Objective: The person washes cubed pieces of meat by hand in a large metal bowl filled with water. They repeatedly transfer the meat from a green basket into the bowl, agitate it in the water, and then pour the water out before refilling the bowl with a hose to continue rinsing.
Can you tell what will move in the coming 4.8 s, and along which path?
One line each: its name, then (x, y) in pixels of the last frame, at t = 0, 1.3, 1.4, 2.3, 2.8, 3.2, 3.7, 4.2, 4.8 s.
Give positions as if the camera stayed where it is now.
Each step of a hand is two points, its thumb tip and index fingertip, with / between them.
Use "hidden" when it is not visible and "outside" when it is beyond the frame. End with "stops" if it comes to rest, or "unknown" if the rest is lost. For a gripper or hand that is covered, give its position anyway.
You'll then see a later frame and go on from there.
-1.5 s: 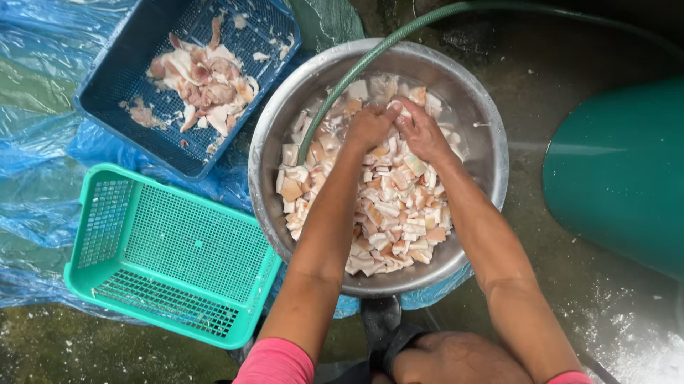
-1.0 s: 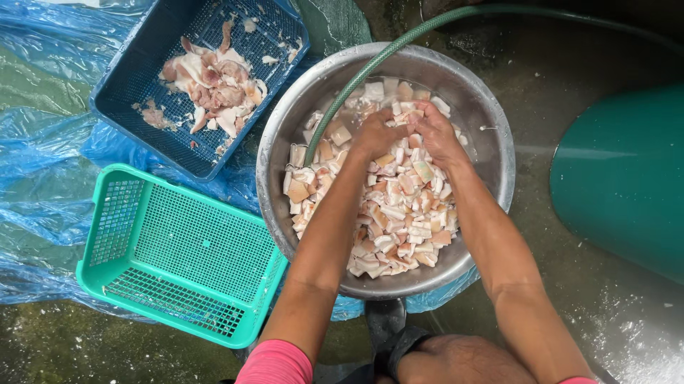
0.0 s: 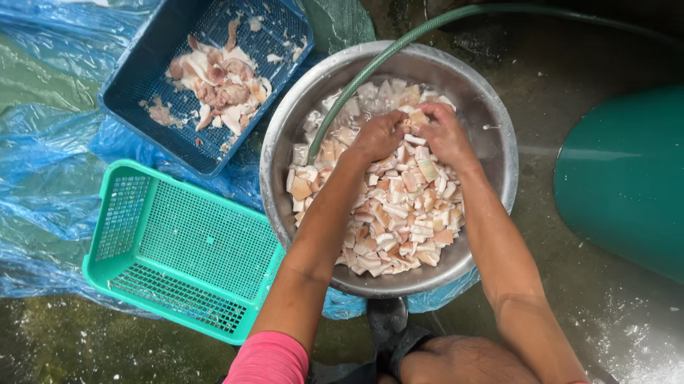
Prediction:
left hand: (406, 129)/(405, 118) (401, 111)/(398, 104) (402, 113)/(400, 104) (389, 110)/(384, 110) (396, 113)/(399, 106) (390, 121)/(392, 105) (384, 116)/(374, 110) (401, 161)/(365, 120) (386, 121)/(388, 99)
right hand: (416, 126)/(418, 110) (407, 121)/(413, 109) (404, 128)/(411, 110) (394, 124)/(404, 103) (409, 126)/(409, 106) (401, 121)/(402, 116) (402, 117)/(410, 90) (437, 135)/(431, 98) (426, 141)/(414, 109)

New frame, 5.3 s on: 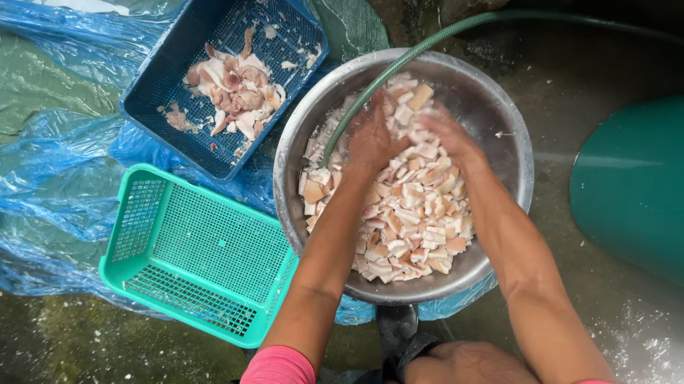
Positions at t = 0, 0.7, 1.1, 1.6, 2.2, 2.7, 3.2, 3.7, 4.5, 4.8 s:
handful of cubed meat: hidden hidden hidden hidden hidden (420, 126) (443, 163) (436, 178) (375, 191) (243, 231)
pile of cubed meat: (398, 188) (400, 187) (399, 185) (399, 188) (402, 189) (394, 196) (377, 193) stops
left hand: (411, 141)/(375, 90) (412, 139)/(387, 97) (383, 133)/(381, 112) (423, 129)/(375, 96) (415, 162)/(380, 112) (422, 130)/(404, 106) (445, 181)/(425, 137) (435, 207)/(416, 159) (368, 207)/(349, 170) (233, 265)/(195, 232)
right hand: (419, 119)/(432, 103) (433, 128)/(446, 101) (418, 153)/(407, 131) (425, 109)/(421, 94) (466, 152)/(470, 108) (437, 139)/(435, 106) (452, 189)/(470, 142) (447, 217)/(465, 163) (385, 210)/(392, 161) (254, 257)/(250, 198)

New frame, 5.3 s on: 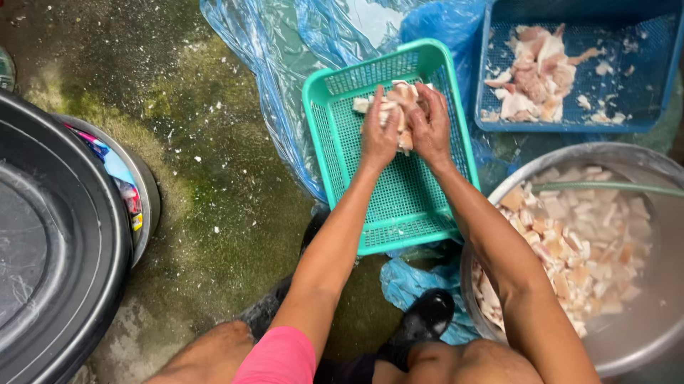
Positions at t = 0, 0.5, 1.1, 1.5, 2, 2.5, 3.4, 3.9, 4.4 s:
handful of cubed meat: (400, 110) (398, 99) (412, 132) stops
pile of cubed meat: (566, 245) (566, 245) (566, 245) (561, 270) (577, 269) (566, 266) (560, 270) (565, 271) (567, 271)
left hand: (397, 113)/(384, 89) (410, 123)/(404, 96) (600, 262)/(644, 231) (588, 278)/(619, 230) (600, 250)/(631, 227) (646, 277)/(623, 231) (614, 233)/(621, 206) (598, 245)/(599, 224) (604, 246)/(601, 233)
right hand: (413, 109)/(418, 87) (408, 109)/(410, 89) (597, 250)/(633, 234) (589, 277)/(610, 251) (672, 297)/outside (636, 266)/(642, 256) (605, 259)/(607, 250) (609, 248)/(619, 231) (610, 255)/(621, 246)

